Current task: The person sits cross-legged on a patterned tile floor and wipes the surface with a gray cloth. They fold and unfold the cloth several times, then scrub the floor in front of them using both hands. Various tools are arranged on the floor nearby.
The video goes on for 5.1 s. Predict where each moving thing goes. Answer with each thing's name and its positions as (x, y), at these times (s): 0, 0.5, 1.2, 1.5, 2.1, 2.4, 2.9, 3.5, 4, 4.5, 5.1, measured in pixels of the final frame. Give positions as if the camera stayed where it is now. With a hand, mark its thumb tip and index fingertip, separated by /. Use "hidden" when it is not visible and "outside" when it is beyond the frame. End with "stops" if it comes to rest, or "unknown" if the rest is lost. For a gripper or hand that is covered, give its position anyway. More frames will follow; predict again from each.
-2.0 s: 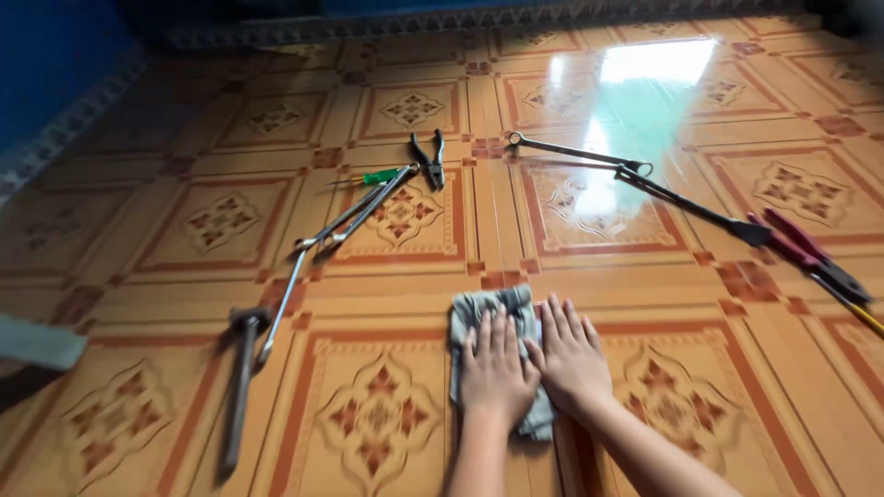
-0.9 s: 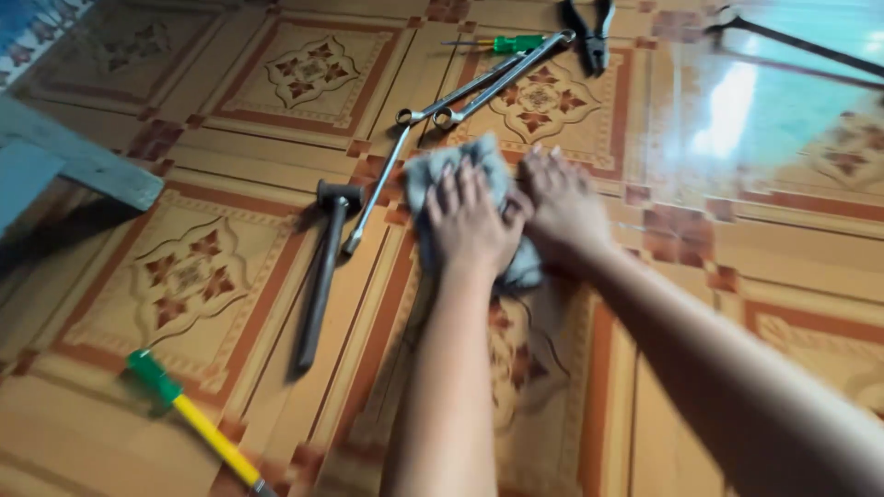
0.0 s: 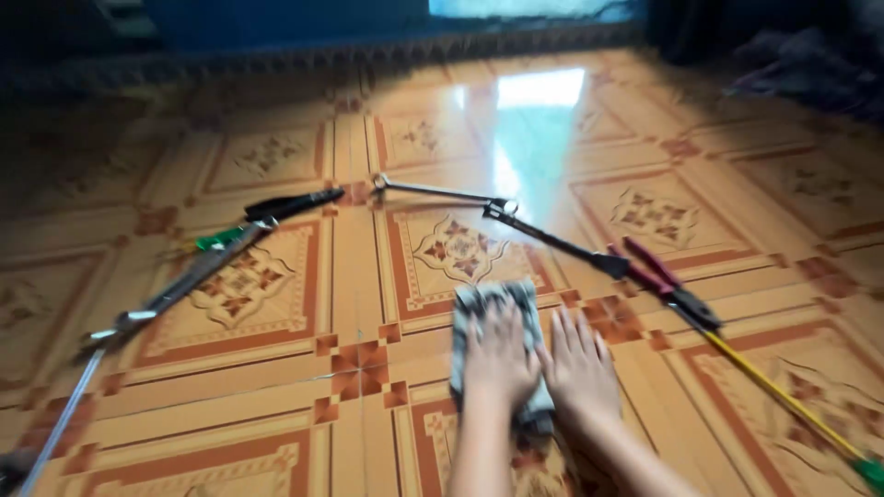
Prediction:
gray cloth: (500, 352) outside (310, 264) (360, 200) (537, 449) outside (116, 421) (471, 212) outside outside (479, 152)
left hand: (532, 346)/(507, 303) outside/(496, 474) (346, 255)/(295, 219) (412, 192)/(371, 159) (602, 461)/(557, 380) outside (181, 397)/(98, 339) (510, 207)/(487, 150) outside outside (256, 214)/(193, 164)
right hand: (537, 347)/(556, 311) outside/(592, 468) (360, 254)/(373, 209) (430, 194)/(437, 158) (597, 451)/(650, 389) outside (267, 366)/(322, 275) (497, 173)/(487, 154) outside/(657, 478) outside/(352, 432) (378, 143)/(394, 100)

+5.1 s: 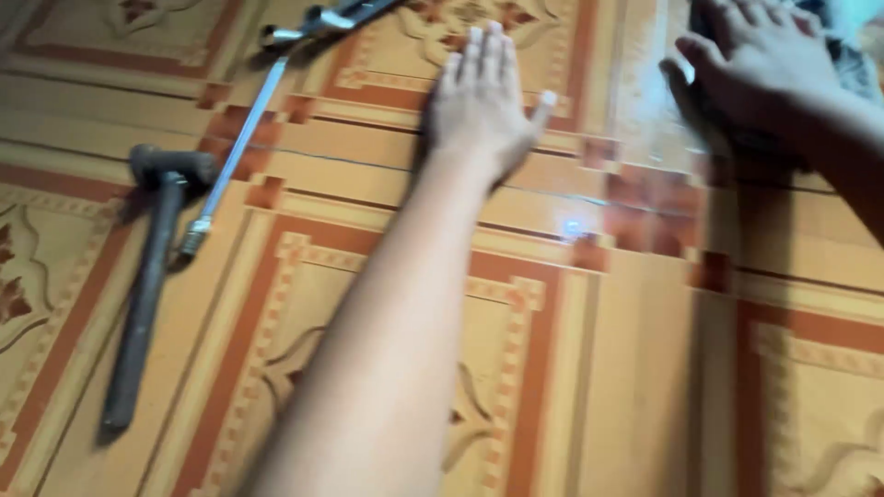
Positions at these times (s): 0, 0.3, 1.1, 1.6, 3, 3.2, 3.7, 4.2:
gray cloth: (780, 76) outside outside outside (831, 475) outside (798, 495) outside
left hand: (549, 94)/(500, 30) (680, 216)/(632, 128) (357, 384)/(302, 328) (354, 418)/(298, 354) (347, 402)/(310, 339) stops
right hand: (674, 42)/outside (786, 178)/(852, 124) outside/(421, 478) outside (717, 420)/(794, 371) (661, 489)/(720, 419) (664, 462)/(725, 397) (656, 459)/(714, 391)

